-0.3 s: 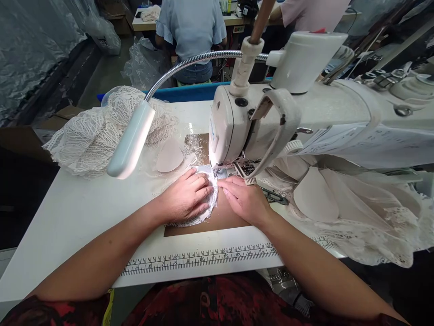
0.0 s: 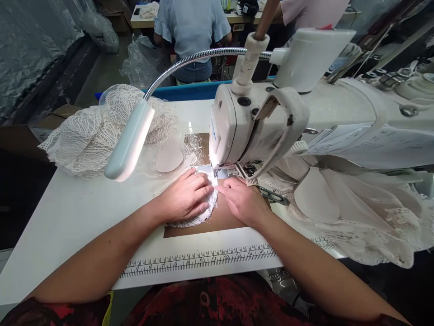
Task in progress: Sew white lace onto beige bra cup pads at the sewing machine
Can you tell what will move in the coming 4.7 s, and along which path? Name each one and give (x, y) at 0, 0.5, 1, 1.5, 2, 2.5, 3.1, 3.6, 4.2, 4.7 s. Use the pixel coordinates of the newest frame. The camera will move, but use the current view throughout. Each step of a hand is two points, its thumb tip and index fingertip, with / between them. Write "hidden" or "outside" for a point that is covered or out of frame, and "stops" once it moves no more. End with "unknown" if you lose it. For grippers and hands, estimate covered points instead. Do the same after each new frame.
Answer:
beige bra cup with white lace: (201, 197) (200, 193) (200, 191) (199, 191) (200, 190) (200, 189) (198, 184) (197, 179) stops
left hand: (208, 202)/(215, 190) (209, 195)/(214, 184) (205, 194)/(218, 187) (209, 196)/(217, 186) (211, 195)/(218, 183) (209, 192)/(216, 183) (208, 187)/(215, 178) (205, 191)/(212, 180) (200, 192)/(191, 199) (195, 209)/(204, 199)

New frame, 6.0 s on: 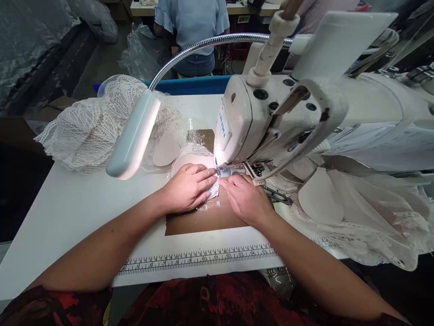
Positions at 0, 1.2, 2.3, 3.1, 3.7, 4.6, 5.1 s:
beige bra cup with white lace: (195, 176) (195, 172) (194, 169) (191, 166) (194, 186) stops
left hand: (210, 193)/(218, 179) (208, 200)/(217, 194) (210, 187)/(218, 178) (208, 182)/(217, 173) (212, 200)/(208, 192) (216, 201)/(216, 190) (216, 200)/(216, 190)
right hand: (231, 189)/(218, 180) (232, 200)/(220, 197) (232, 195)/(221, 192) (235, 190)/(220, 181) (235, 188)/(226, 181) (236, 190)/(227, 191) (237, 193)/(225, 194)

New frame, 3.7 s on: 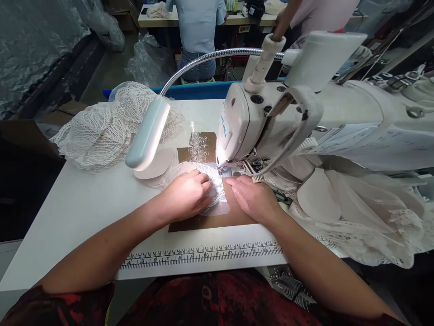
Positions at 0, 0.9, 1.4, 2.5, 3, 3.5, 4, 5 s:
beige bra cup with white lace: (197, 185) (197, 185) (197, 185) (197, 183) (196, 183) (195, 177) (193, 173) (187, 166)
left hand: (214, 198)/(210, 191) (218, 199)/(218, 190) (218, 199)/(218, 189) (218, 197)/(215, 201) (219, 197)/(222, 190) (218, 195)/(223, 185) (215, 188)/(221, 177) (205, 177)/(215, 169)
right hand: (237, 188)/(227, 181) (237, 190)/(229, 190) (239, 192)/(227, 193) (231, 196)/(224, 187) (227, 203)/(226, 203) (228, 198)/(225, 198) (229, 192)/(223, 191) (231, 188)/(219, 179)

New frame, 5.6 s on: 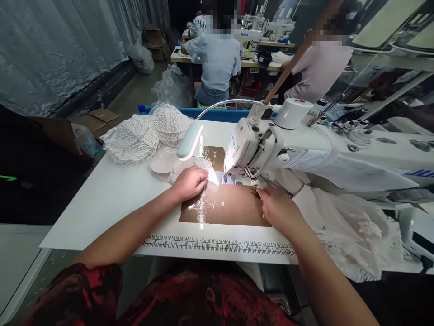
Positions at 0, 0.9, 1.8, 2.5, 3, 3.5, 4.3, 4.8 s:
beige bra cup with white lace: (193, 171) (207, 209) (207, 214) (212, 221) (215, 221) (218, 222) stops
black thread snips: (258, 192) (240, 195) (220, 192) (225, 195) (225, 196) (228, 198) (229, 197) (224, 198)
left hand: (208, 182)/(211, 184) (213, 194)/(212, 193) (219, 200)/(203, 204) (202, 207)/(213, 200) (205, 198)/(206, 190) (217, 204)/(213, 208) (218, 200)/(215, 205) (219, 202)/(214, 209)
right hand: (268, 200)/(258, 190) (240, 196)/(231, 193) (218, 197)/(216, 198) (220, 203)/(222, 205) (216, 200)/(216, 203) (219, 202)/(219, 203) (225, 203)/(221, 200) (219, 201)/(216, 202)

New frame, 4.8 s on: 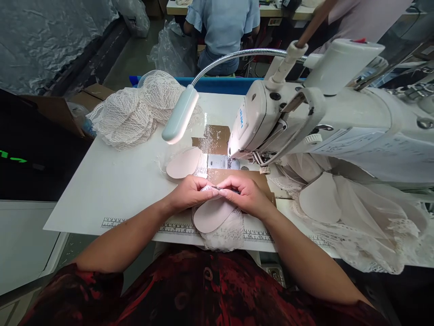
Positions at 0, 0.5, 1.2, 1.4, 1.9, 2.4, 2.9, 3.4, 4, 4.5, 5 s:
beige bra cup with white lace: (217, 216) (213, 217) (236, 223) (236, 223) (236, 223) (236, 223) (236, 223) (236, 223) (236, 223) (236, 223) (238, 226)
beige bra cup with white lace: (184, 163) (186, 162) (189, 196) (188, 199) (191, 207) (192, 207) (197, 207) (194, 206) (194, 203) (195, 206) (194, 207)
black thread snips: (224, 188) (209, 199) (217, 180) (217, 180) (220, 179) (216, 182) (225, 180) (218, 180) (218, 180) (216, 180) (249, 186)
left hand: (220, 192)/(214, 197) (197, 161)/(198, 148) (195, 176)/(197, 171) (209, 188)/(211, 177) (210, 186)/(211, 188) (212, 187)/(200, 191) (196, 197)/(203, 191) (203, 187)/(207, 180) (210, 181)/(212, 183) (212, 186)/(197, 190) (204, 193)/(204, 190)
right hand: (220, 191)/(216, 190) (214, 211)/(202, 210) (207, 184)/(217, 190) (209, 182)/(216, 192) (223, 181)/(215, 178) (213, 185)/(212, 185) (214, 183)/(217, 187) (207, 184)/(213, 188) (220, 180)/(213, 173) (213, 182)/(212, 183) (235, 196)/(237, 187)

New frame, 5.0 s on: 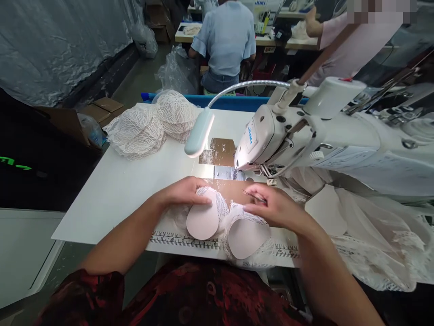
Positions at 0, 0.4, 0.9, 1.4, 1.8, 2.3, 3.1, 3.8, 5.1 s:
beige bra cup with white lace: (248, 236) (238, 226) (159, 93) (175, 105) stops
beige bra cup with white lace: (203, 217) (194, 228) (103, 90) (133, 125) stops
black thread snips: (256, 197) (268, 211) (171, 111) (237, 190) (282, 208) (362, 242) (343, 244) (199, 223) (299, 218)
beige bra cup with loose lace: hidden hidden hidden hidden hidden (369, 242) (219, 299) (166, 277) (142, 187)
beige bra cup with loose lace: hidden hidden hidden hidden hidden hidden (256, 271) (184, 216) (268, 254)
left hand: (214, 203)/(212, 200) (200, 212)/(200, 212) (107, 95)/(116, 78) (151, 144)/(153, 128) (212, 210)/(221, 200) (335, 227)/(325, 218) (224, 242)/(218, 242) (200, 243)/(212, 222) (192, 187)/(200, 171)
right hand: (244, 206)/(245, 197) (254, 211)/(251, 212) (167, 115)/(156, 101) (239, 194)/(229, 186) (321, 221)/(334, 210) (343, 233)/(339, 239) (354, 234)/(316, 222) (201, 228)/(195, 228) (289, 251)/(280, 234)

